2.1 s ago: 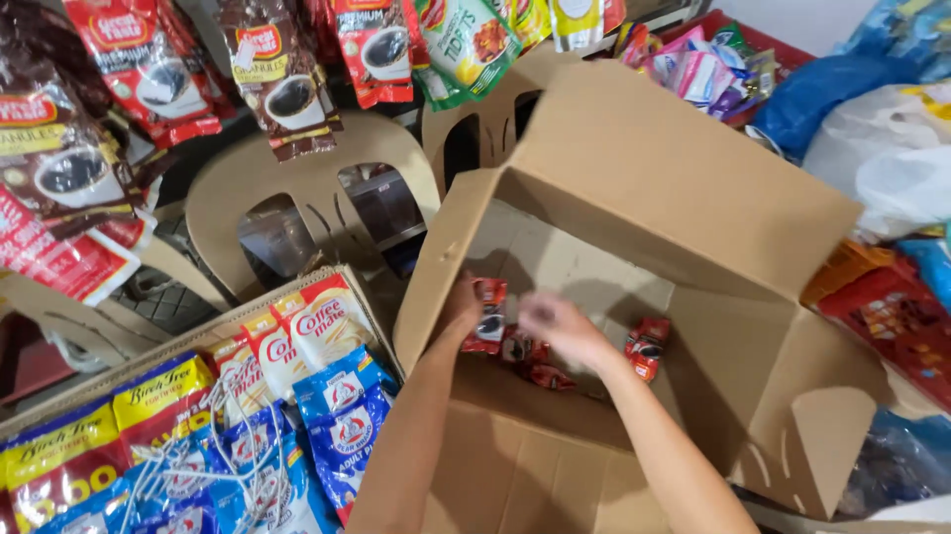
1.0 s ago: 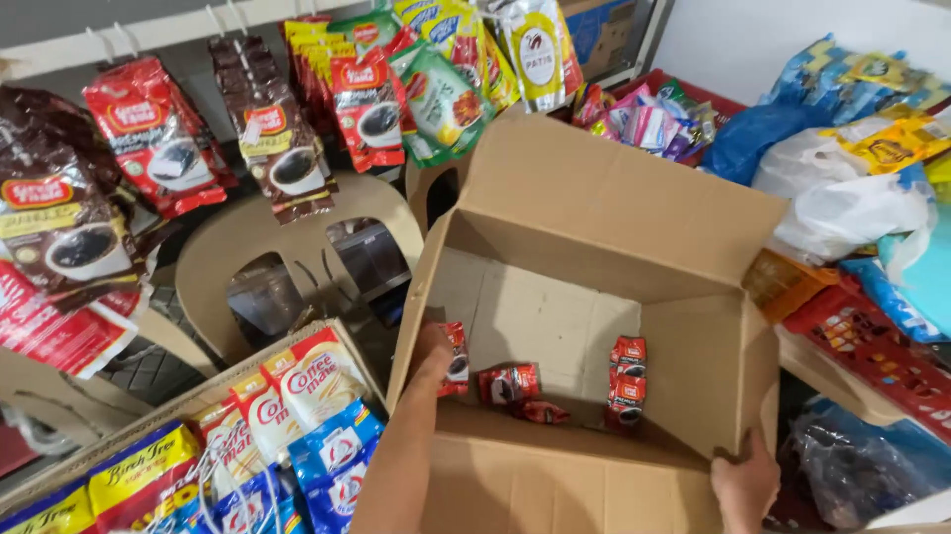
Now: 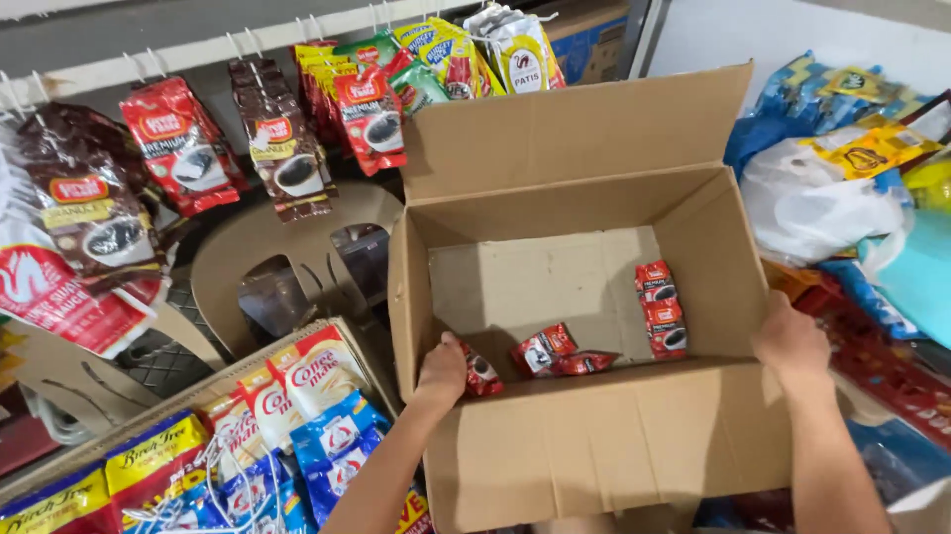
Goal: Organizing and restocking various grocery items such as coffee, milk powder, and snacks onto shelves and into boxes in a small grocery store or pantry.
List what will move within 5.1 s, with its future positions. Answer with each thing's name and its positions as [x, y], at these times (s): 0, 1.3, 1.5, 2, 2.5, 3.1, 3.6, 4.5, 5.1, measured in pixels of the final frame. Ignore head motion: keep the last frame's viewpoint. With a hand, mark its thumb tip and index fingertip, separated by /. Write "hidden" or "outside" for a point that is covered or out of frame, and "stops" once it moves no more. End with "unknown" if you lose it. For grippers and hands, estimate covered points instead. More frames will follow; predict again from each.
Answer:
large open cardboard box: [580, 297] [551, 279] stops
red Great Taste coffee sachet: [477, 371] [472, 371] [469, 362] [341, 309] [187, 189] [152, 132] [164, 148] [170, 133] [169, 171]
left hand: [453, 352]/[449, 348] [452, 366]/[442, 364] [447, 357]/[437, 351] [307, 286]/[300, 283] [124, 153]/[118, 152] [82, 83]/[81, 84] [102, 103]/[94, 109] [120, 111]/[118, 108] [361, 286]/[360, 249]
right hand: [767, 327]/[775, 310] [494, 389]/[518, 402] [482, 342]/[487, 338] [336, 274]/[331, 255] [165, 126]/[170, 121] [136, 63]/[151, 69] [150, 91]/[167, 91] [172, 82]/[172, 81] [405, 242]/[390, 233]

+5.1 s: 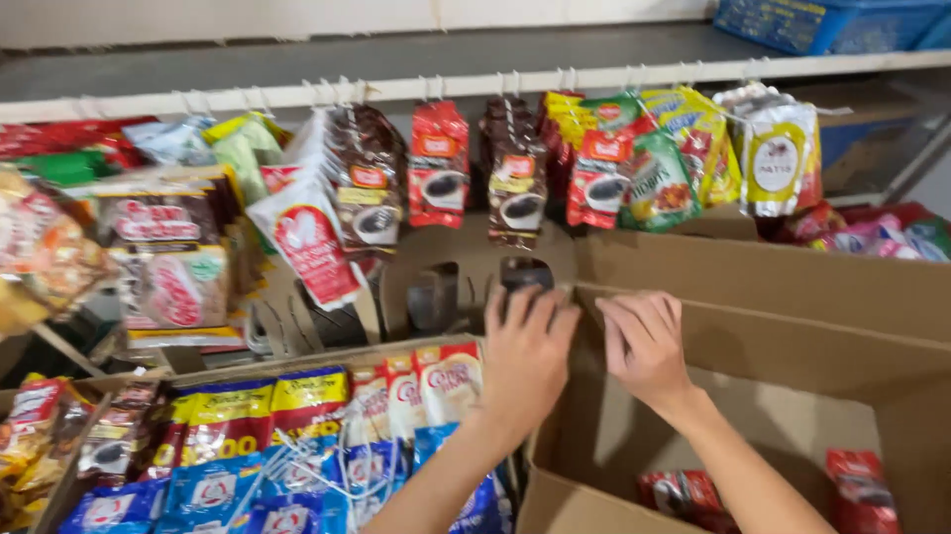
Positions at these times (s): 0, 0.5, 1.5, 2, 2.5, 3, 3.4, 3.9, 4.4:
red Great Taste coffee sachet: [676, 492] [676, 492] [695, 456] [674, 390] [579, 357] [483, 246] [452, 171] [435, 148] [436, 137]
left hand: [557, 341]/[571, 307] [672, 420]/[677, 409] [703, 442]/[682, 435] [664, 356]/[654, 356] [560, 328]/[554, 326] [460, 198]/[438, 198] [431, 139]/[414, 106] [419, 136]/[415, 103] [430, 176]/[425, 121]
right hand: [610, 313]/[604, 302] [706, 422]/[687, 401] [707, 452]/[703, 446] [689, 365]/[683, 359] [597, 315]/[587, 322] [499, 205]/[506, 201] [463, 123]/[456, 104] [447, 123]/[445, 100] [448, 156]/[442, 113]

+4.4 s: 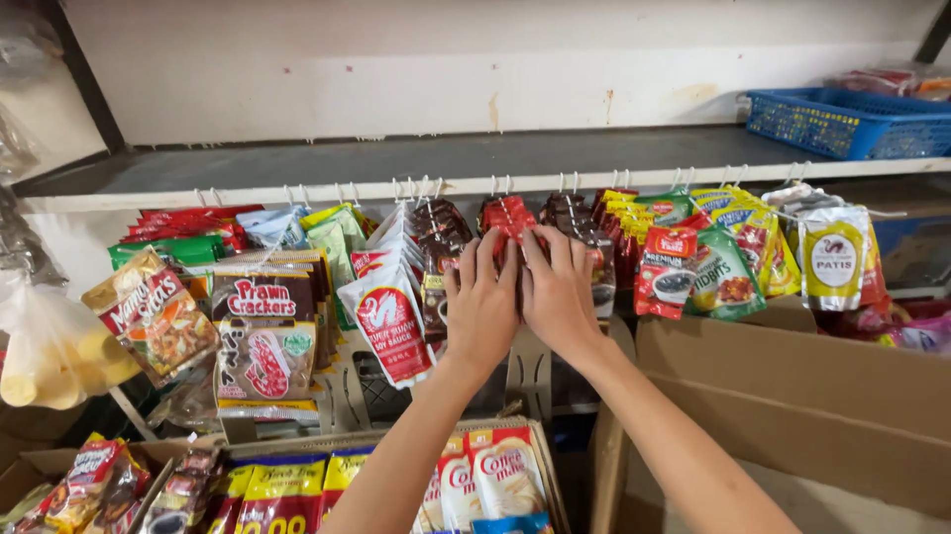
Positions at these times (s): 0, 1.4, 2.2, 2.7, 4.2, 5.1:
red Great Taste coffee sachet: [514, 252] hidden [503, 281] [503, 281] hidden hidden
red Great Taste coffee sachet: hidden outside outside [690, 450] [512, 288] [510, 274]
left hand: [510, 287]/[509, 241] outside outside [644, 459]/[645, 460] [483, 253]/[487, 248] [486, 252]/[497, 239]
right hand: [527, 271]/[524, 234] outside [837, 526]/[823, 517] [734, 437]/[738, 429] [527, 243]/[534, 243] [519, 235]/[530, 239]

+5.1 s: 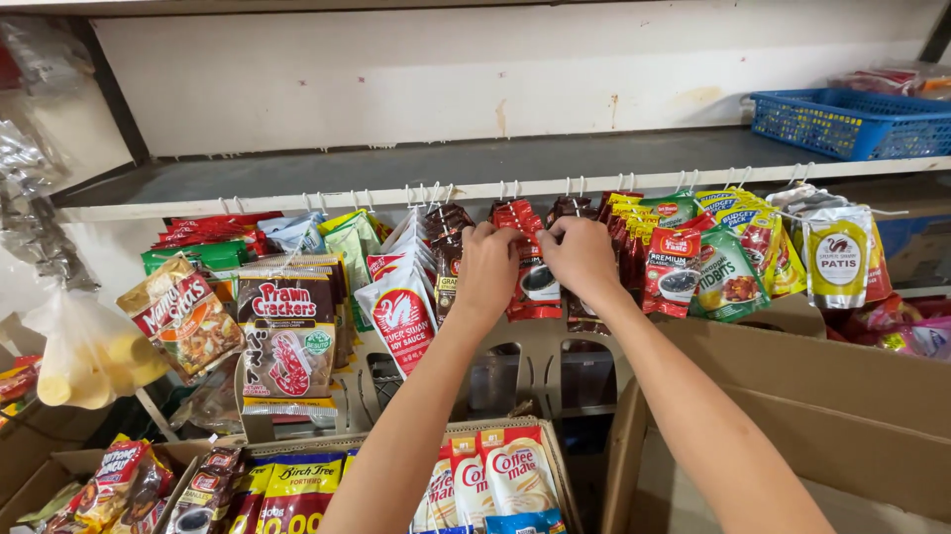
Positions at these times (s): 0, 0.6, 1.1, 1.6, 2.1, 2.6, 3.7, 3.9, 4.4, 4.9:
red Great Taste coffee sachet: [530, 270] [528, 264] [529, 286] [486, 285] [473, 253] [464, 260] [457, 472] stops
left hand: [509, 249]/[519, 237] [527, 277]/[510, 241] [527, 322]/[516, 271] [486, 302]/[465, 249] [464, 261]/[468, 229] [444, 273]/[442, 229] outside/[732, 519] outside outside outside
right hand: [539, 234]/[549, 238] [547, 240]/[559, 233] [540, 301]/[550, 279] [497, 263]/[506, 260] [495, 269]/[497, 258] [484, 264]/[495, 256] [766, 494]/[763, 475] outside/[851, 528] outside outside

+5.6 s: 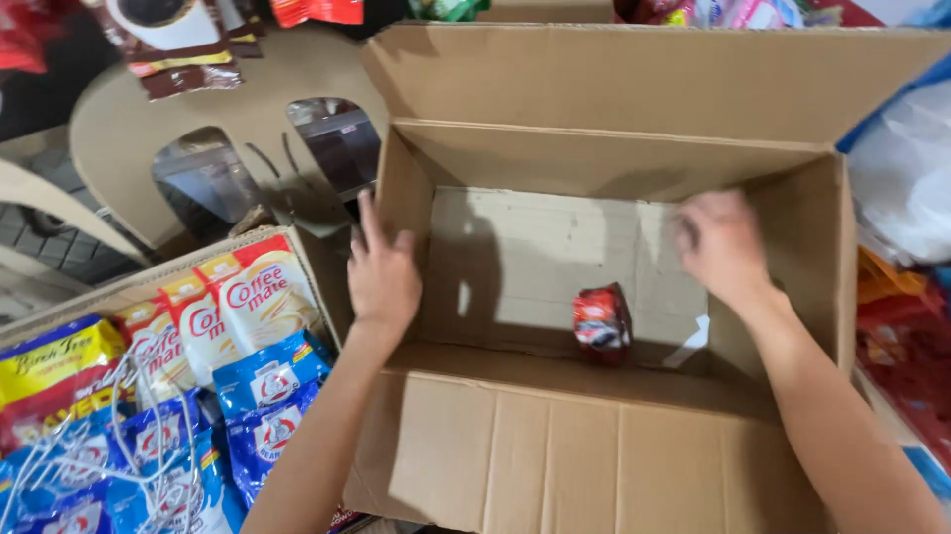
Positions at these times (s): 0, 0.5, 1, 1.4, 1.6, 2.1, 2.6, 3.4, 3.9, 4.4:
large open cardboard box: [609, 274] [596, 266] [599, 248] stops
red Great Taste coffee sachet: [600, 319] [600, 319] [600, 319] [600, 319] [600, 319] [551, 271] [511, 277] [446, 287] [438, 287] hidden
red Great Taste coffee sachet: [546, 331] [546, 331] [546, 331] [546, 331] [546, 331] [546, 331] [546, 331] [518, 318] [485, 313] [450, 323]
left hand: [403, 253]/[407, 234] [385, 263]/[381, 212] [388, 272]/[385, 227] [407, 253]/[411, 209] [471, 272]/[487, 240] [429, 258]/[428, 222] [440, 270]/[444, 234] [454, 330]/[455, 305] [450, 325]/[458, 314] [472, 305]/[462, 292]
right hand: [686, 239]/[680, 221] [787, 192]/[808, 124] [784, 146]/[784, 99] [696, 154]/[698, 131] [624, 277]/[611, 252] [567, 267]/[557, 249] [453, 306]/[446, 299] [518, 316]/[523, 310] [507, 293]/[483, 277] [479, 273]/[474, 258]

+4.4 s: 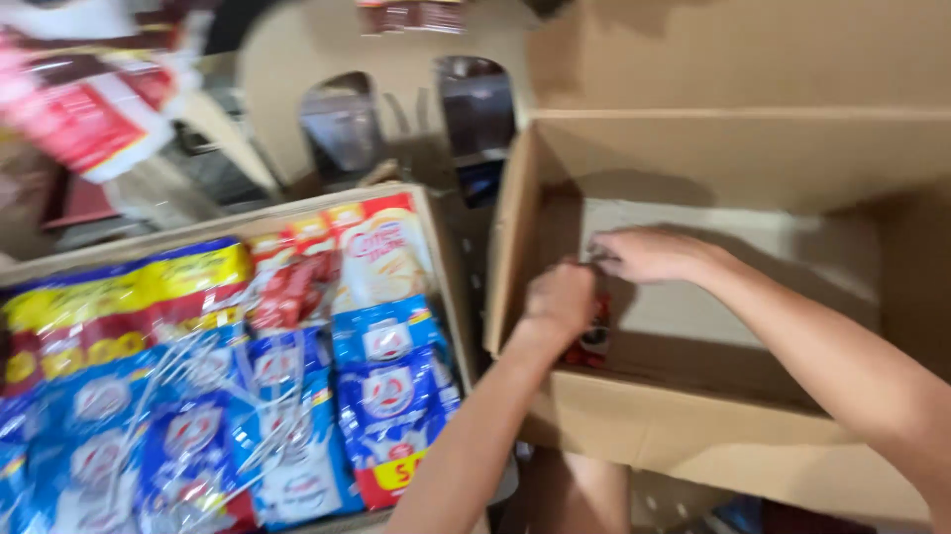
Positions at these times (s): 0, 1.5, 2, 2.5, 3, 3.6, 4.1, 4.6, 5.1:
bunch of white wire hooks: [215, 386] [203, 369] [183, 379] [246, 496] [129, 349] [40, 401] [202, 335] [97, 352] [90, 411]
left hand: [591, 304]/[580, 288] [138, 471]/[163, 461] [135, 456]/[130, 457] outside [52, 442]/[62, 400] outside [154, 420]/[118, 397] [36, 453]/[41, 461] [15, 491]/[65, 424]
right hand: [602, 272]/[597, 254] [283, 374]/[283, 382] [222, 525]/[218, 515] outside/[63, 434] [240, 407]/[235, 407] [171, 448]/[192, 431] [267, 376]/[296, 375] [192, 438]/[210, 425] outside/[59, 491]

